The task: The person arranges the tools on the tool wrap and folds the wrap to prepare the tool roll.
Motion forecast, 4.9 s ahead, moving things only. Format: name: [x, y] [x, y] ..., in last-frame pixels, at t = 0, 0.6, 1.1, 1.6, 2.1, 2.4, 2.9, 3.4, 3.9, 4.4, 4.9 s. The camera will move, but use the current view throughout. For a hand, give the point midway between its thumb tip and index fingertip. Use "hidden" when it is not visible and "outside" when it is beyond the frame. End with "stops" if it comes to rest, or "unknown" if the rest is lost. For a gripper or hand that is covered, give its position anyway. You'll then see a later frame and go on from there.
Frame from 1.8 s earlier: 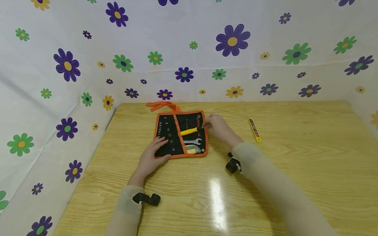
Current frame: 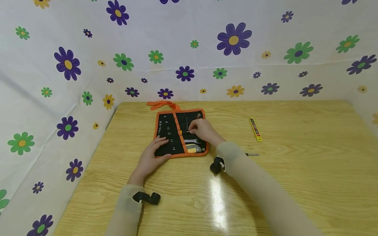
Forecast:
right hand: [190, 131] [185, 132] [184, 132] [186, 132] [199, 134] [212, 137] [226, 144] [239, 151] [250, 154] [252, 155] [249, 152]

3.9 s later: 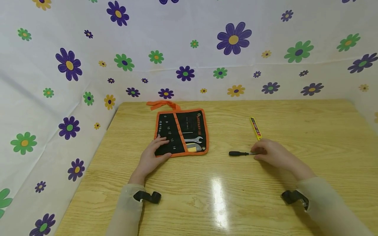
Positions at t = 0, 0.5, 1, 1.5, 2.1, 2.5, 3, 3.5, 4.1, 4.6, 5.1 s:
black-handled screwdriver: [244, 153] [244, 154] [241, 150] [230, 141] [210, 131] [200, 128] [193, 126] [190, 126] [188, 127] [184, 127] [180, 127]
right hand: [251, 154] [252, 154] [249, 151] [240, 143] [219, 131] [209, 126] [202, 123] [199, 122] [196, 124] [190, 125] [182, 126]

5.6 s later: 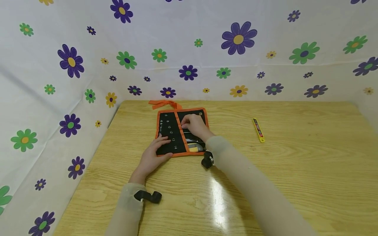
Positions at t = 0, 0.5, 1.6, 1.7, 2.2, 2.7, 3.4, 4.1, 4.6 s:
yellow utility knife: [258, 130] [258, 130] [258, 130] [258, 130] [258, 130] [258, 130] [259, 129] [246, 126] [229, 124]
right hand: [183, 126] [183, 126] [200, 127] [203, 127] [227, 128] [253, 128] [257, 132] [249, 129] [233, 127]

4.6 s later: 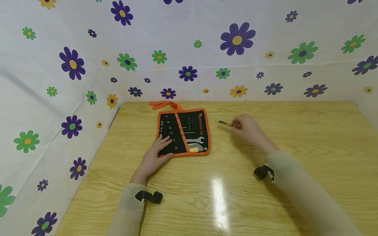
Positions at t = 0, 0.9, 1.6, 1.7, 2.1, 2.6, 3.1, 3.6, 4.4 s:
yellow utility knife: [229, 124] [200, 121] [191, 119] [190, 119] [188, 120] [185, 122] [183, 122] [181, 122] [184, 122]
right hand: [233, 127] [204, 122] [195, 119] [195, 119] [193, 120] [188, 122] [185, 121] [181, 121] unknown

